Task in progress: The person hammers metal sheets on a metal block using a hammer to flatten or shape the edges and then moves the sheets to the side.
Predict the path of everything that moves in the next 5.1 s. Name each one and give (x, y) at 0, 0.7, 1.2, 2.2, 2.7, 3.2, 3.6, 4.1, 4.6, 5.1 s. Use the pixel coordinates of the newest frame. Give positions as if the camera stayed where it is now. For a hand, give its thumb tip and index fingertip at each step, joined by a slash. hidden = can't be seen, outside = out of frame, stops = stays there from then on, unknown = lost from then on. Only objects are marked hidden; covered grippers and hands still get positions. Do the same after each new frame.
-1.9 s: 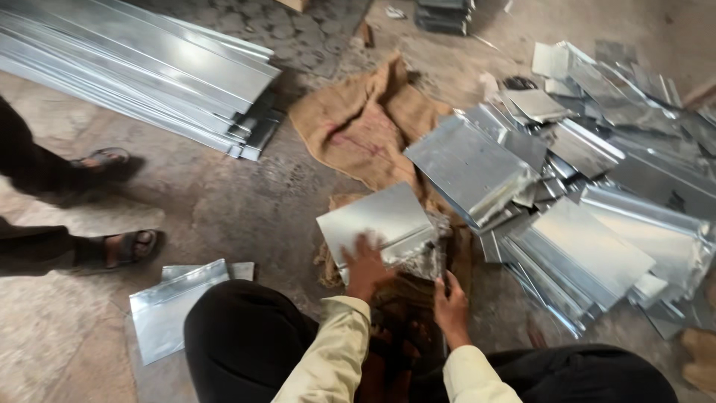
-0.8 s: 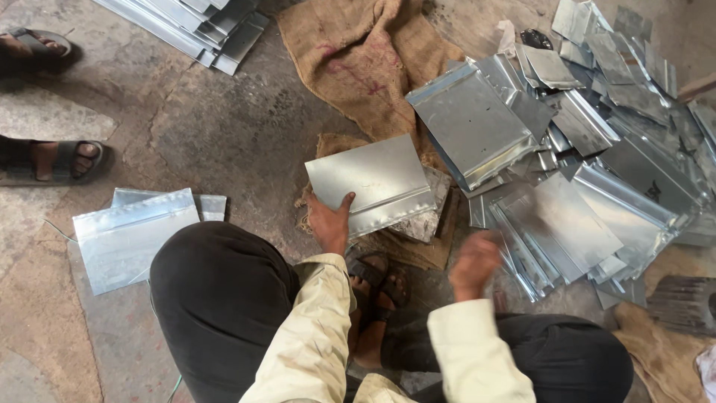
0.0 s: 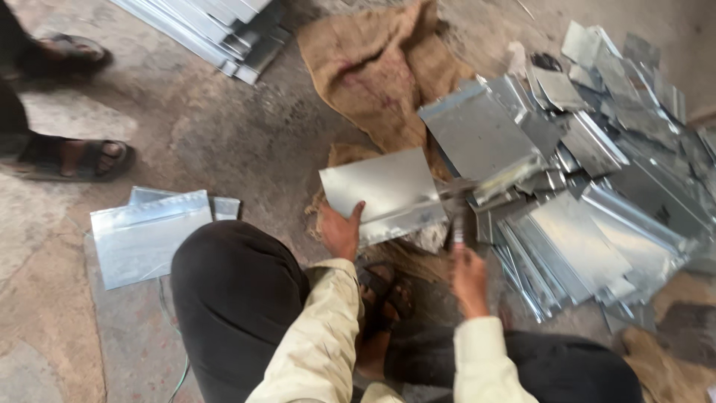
metal hammer: (459, 222) (493, 221) (463, 218) (457, 236) (462, 220) (468, 217) (458, 219) (471, 218) (502, 225) (482, 231)
right hand: (460, 245)/(452, 259) (490, 247)/(475, 257) (469, 244)/(458, 257) (462, 253)/(464, 262) (467, 242)/(462, 256) (472, 239)/(473, 253) (465, 237)/(465, 254) (477, 235)/(474, 252) (491, 239)/(483, 257) (466, 246)/(466, 252)

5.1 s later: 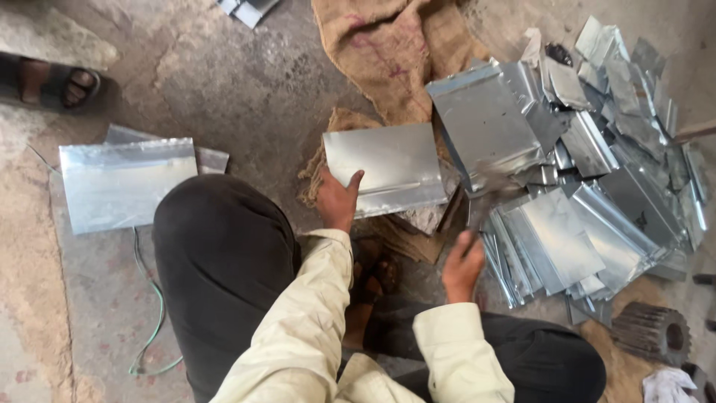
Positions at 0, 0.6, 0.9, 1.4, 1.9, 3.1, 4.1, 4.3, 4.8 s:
metal hammer: (479, 218) (466, 255) (452, 262) (459, 266) (461, 258) (483, 294) (603, 329) (447, 261) (548, 349)
rectangular metal sheet with a ridged edge: (384, 170) (389, 159) (398, 165) (420, 177) (412, 167) stops
left hand: (361, 173)/(323, 167) (351, 170)/(325, 168) (372, 186)/(348, 179) (390, 178)/(358, 157) (390, 169)/(362, 151) stops
right hand: (461, 230)/(459, 236) (470, 265)/(450, 278) (458, 270)/(437, 281) (459, 274)/(437, 285) (444, 279)/(430, 284) (436, 273)/(430, 277) (526, 334)/(498, 315) (433, 283)/(425, 288) (473, 306)/(457, 302)

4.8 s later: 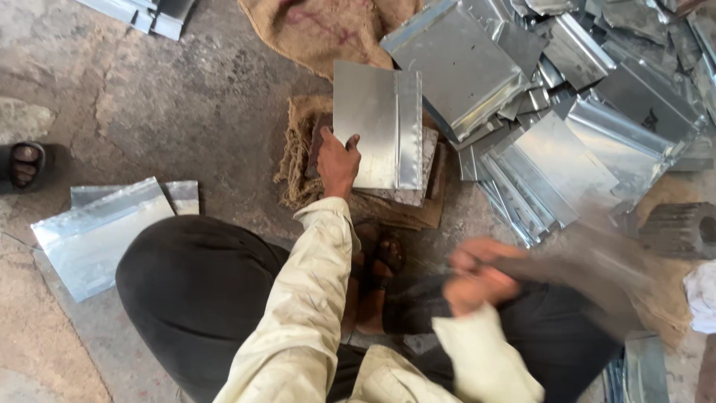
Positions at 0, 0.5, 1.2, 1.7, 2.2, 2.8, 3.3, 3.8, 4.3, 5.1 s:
metal hammer: (554, 274) (542, 235) (416, 215) (419, 199) (423, 187) (515, 174) (493, 168) (488, 171) (508, 184) (440, 216)
rectangular metal sheet with a ridged edge: (377, 127) (376, 127) (376, 121) (376, 115) stops
left hand: (356, 134)/(326, 128) (356, 136)/(322, 129) (355, 133)/(326, 129) (355, 127)/(323, 122) (352, 124)/(323, 119) (353, 126)/(326, 122) (355, 125)/(329, 121) (355, 123)/(329, 118) (354, 118)/(328, 114) (351, 112)/(329, 106)
right hand: (469, 253)/(456, 251) (482, 266)/(458, 264) (424, 239)/(420, 250) (429, 218)/(427, 231) (429, 212)/(424, 225) (482, 220)/(463, 222) (471, 214)/(456, 219) (473, 220)/(455, 231) (483, 227)/(462, 233) (446, 230)/(431, 251)

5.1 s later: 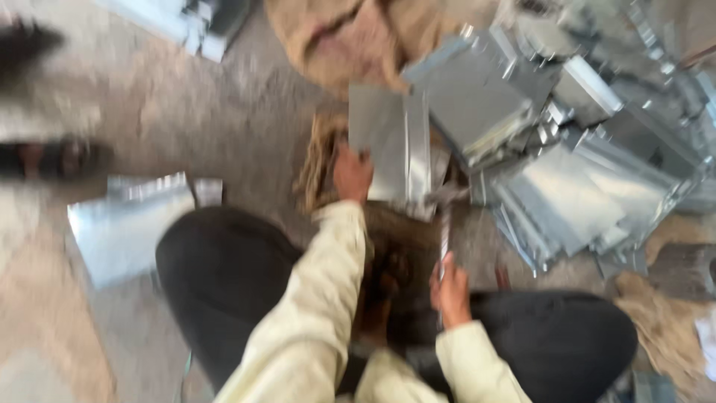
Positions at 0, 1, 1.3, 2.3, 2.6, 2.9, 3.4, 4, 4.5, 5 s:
metal hammer: (445, 237) (608, 281) (593, 271) (560, 250) (450, 175) (425, 193) (461, 193) (431, 228) (472, 222) (500, 217)
rectangular metal sheet with a ridged edge: (388, 144) (397, 187) (396, 184) (374, 143) (374, 135) (374, 150) (374, 134) (370, 152) (386, 179) (373, 199)
left hand: (365, 142)/(346, 137) (343, 178)/(317, 173) (380, 204)/(355, 194) (369, 163)/(335, 170) (370, 162)/(336, 168) (369, 165)/(335, 171) (368, 162)/(331, 162) (365, 169)/(329, 170) (372, 191)/(336, 168) (354, 209)/(321, 207)
right hand: (451, 250)/(437, 270) (541, 276)/(507, 278) (512, 270)/(489, 278) (470, 246)/(460, 242) (449, 219)/(444, 226) (431, 215)/(435, 219) (452, 232)/(450, 239) (432, 233)/(439, 233) (472, 235)/(464, 245) (514, 222)/(517, 226)

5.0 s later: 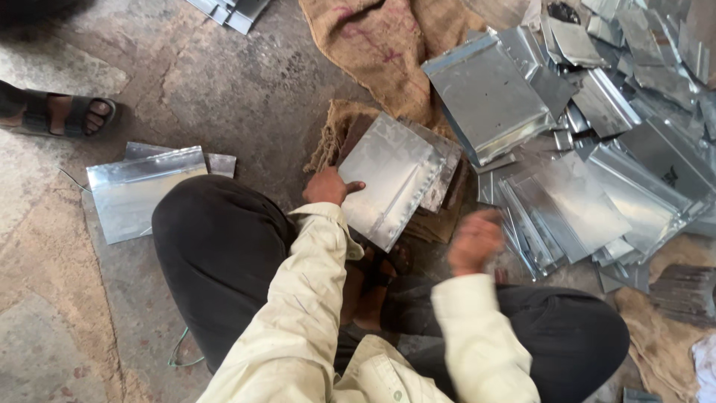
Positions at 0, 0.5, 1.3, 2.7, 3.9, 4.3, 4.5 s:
metal hammer: (509, 207) (488, 196) (465, 191) (451, 210) (421, 215) stops
rectangular metal sheet with a ridged edge: (385, 181) (384, 183) (386, 181) (429, 1) (213, 155) (171, 186) (171, 186)
rectangular metal sheet with a folded edge: (571, 208) (571, 208) (571, 208) (571, 208) (571, 208) (571, 217) (547, 222)
left hand: (365, 188)/(333, 182) (367, 186)/(333, 189) (369, 183)/(335, 190) (333, 71)/(344, 47) (410, 155)/(428, 118) (390, 248)/(403, 235) (394, 239)/(412, 217)
right hand: (522, 220)/(525, 225) (455, 207)/(455, 211) (458, 197)/(461, 203) (433, 222)/(438, 229) (516, 211)/(538, 204) (514, 224)/(531, 221) (503, 223)/(510, 220)

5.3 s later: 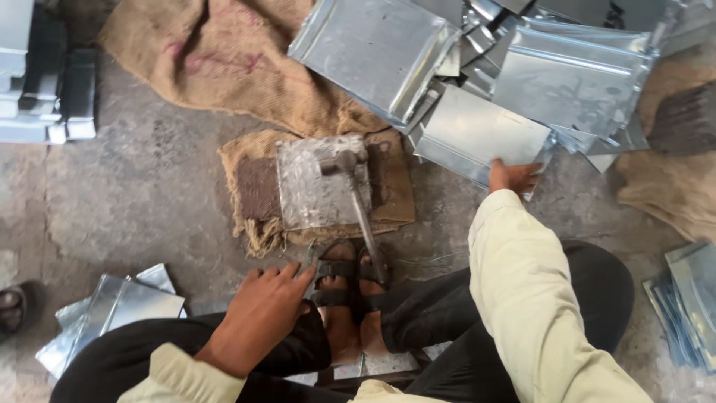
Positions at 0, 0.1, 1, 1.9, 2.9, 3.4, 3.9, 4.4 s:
metal hammer: (359, 208) (359, 208) (359, 208) (359, 208) (352, 229) (481, 286) (512, 261) (395, 173)
rectangular metal sheet with a folded edge: (483, 138) (482, 138) (462, 110) (326, 183) (254, 155) (255, 150) stops
left hand: (303, 311)/(314, 266) (306, 310)/(317, 265) (304, 294)/(307, 263) (245, 185)/(254, 175) (240, 179)/(234, 186) (236, 175)/(228, 176) (235, 180)/(224, 179) (229, 183)/(230, 179)
right hand: (494, 159)/(539, 160) (488, 161)/(527, 162) (481, 119)/(496, 108) (397, 167)/(397, 154) (340, 281)/(346, 285) (331, 289)/(335, 279) (426, 286)/(410, 271) (386, 270)/(380, 275)

